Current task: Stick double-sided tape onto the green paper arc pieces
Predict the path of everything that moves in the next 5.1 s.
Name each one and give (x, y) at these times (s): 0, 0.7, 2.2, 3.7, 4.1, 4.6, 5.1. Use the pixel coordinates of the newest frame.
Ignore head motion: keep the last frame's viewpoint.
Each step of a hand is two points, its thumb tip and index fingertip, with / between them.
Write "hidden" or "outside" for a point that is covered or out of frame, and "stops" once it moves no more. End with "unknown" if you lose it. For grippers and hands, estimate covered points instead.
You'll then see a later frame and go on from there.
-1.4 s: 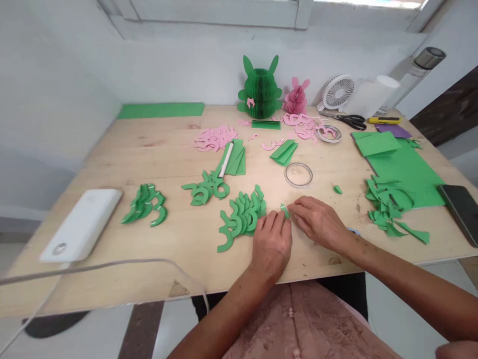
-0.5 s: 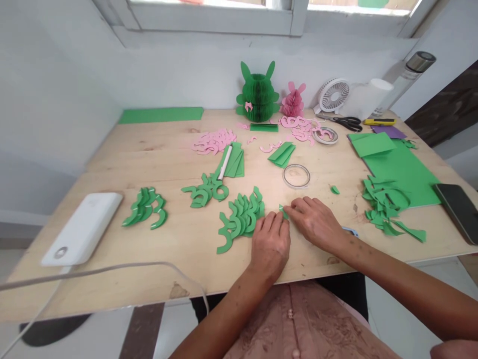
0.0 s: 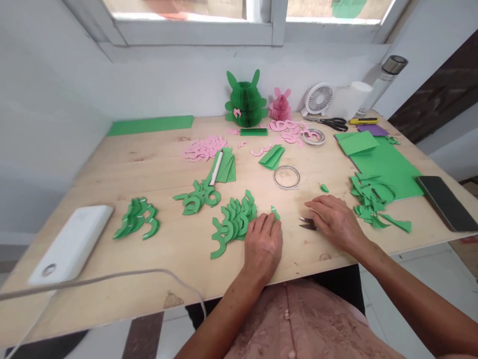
small strip of double-sided tape: hidden (288, 224) (301, 224) (302, 225) (301, 225) (300, 226) (299, 229)
left hand: (280, 229)/(281, 227) (287, 228)/(291, 225) (295, 220)/(297, 226) (297, 223)/(297, 229) (296, 223)/(297, 228) (292, 220)/(294, 224) (295, 233)/(298, 235)
right hand: (314, 211)/(306, 208) (320, 230)/(319, 226) (318, 232)/(317, 228) (318, 232)/(316, 228) (318, 232)/(316, 230) stops

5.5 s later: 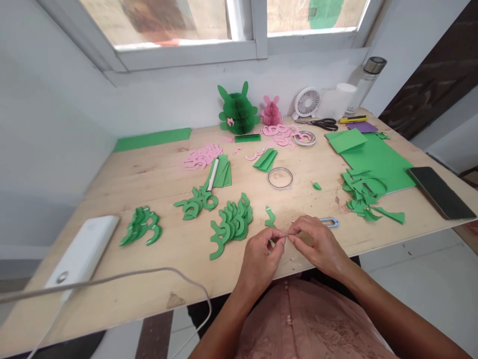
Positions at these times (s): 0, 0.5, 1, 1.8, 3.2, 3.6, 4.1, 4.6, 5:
small strip of double-sided tape: (287, 235) hidden hidden (275, 227) (276, 232) (275, 231) (276, 234) (277, 227) (278, 226)
left hand: (282, 239)/(289, 240) (271, 245)/(275, 231) (279, 251)/(287, 240) (272, 235)/(277, 232) (274, 237)/(277, 243) (272, 238)/(275, 243) (276, 238)/(279, 241) (271, 240)/(276, 235) (273, 245)/(278, 234)
right hand: (292, 236)/(292, 241) (290, 227)/(290, 233) (285, 219)/(285, 223) (278, 227)/(278, 230) (279, 233)/(279, 235) (282, 231)/(279, 233) (281, 233)/(280, 238) (281, 225)/(281, 229) (282, 225)/(282, 229)

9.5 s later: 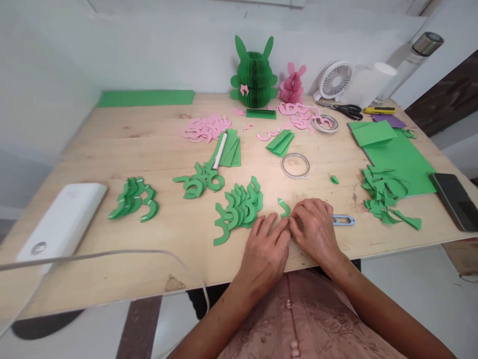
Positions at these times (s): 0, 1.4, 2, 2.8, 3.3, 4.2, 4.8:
right hand: (293, 216)/(293, 220) (296, 222)/(292, 220) (296, 222)/(291, 220) (298, 221)/(292, 224) (299, 224)/(292, 223) (306, 227)/(294, 219) (319, 224)/(309, 216)

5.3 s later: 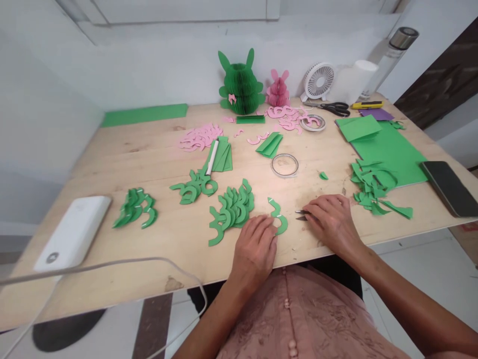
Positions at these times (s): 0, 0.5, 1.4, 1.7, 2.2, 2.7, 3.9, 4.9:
left hand: (273, 239)/(280, 235) (273, 243)/(281, 239) (273, 242)/(281, 237) (273, 241)/(280, 236) (273, 241)/(281, 235) (273, 242)/(281, 235) (273, 243)/(282, 237) (280, 231)/(286, 227)
right hand: (308, 213)/(304, 212) (302, 208)/(303, 214) (299, 207)/(302, 212) (298, 206)/(301, 211) (299, 207)/(301, 211) (301, 207)/(302, 212) (301, 207)/(302, 212) (295, 225)/(294, 228)

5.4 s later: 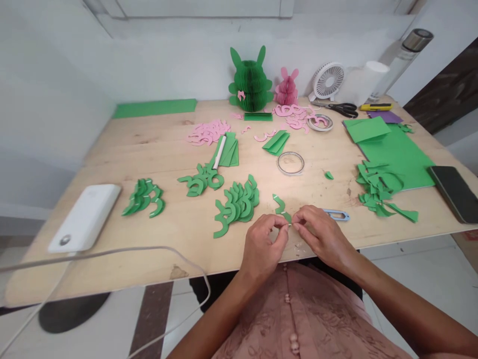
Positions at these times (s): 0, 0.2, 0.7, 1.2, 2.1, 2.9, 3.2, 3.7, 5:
left hand: (283, 227)/(289, 230) (283, 227)/(287, 230) (288, 230)/(289, 234) (277, 237)/(283, 233) (277, 247)/(286, 238) (276, 248)/(286, 237) (276, 248)/(286, 237) (274, 249)/(285, 242) (274, 250)/(285, 245)

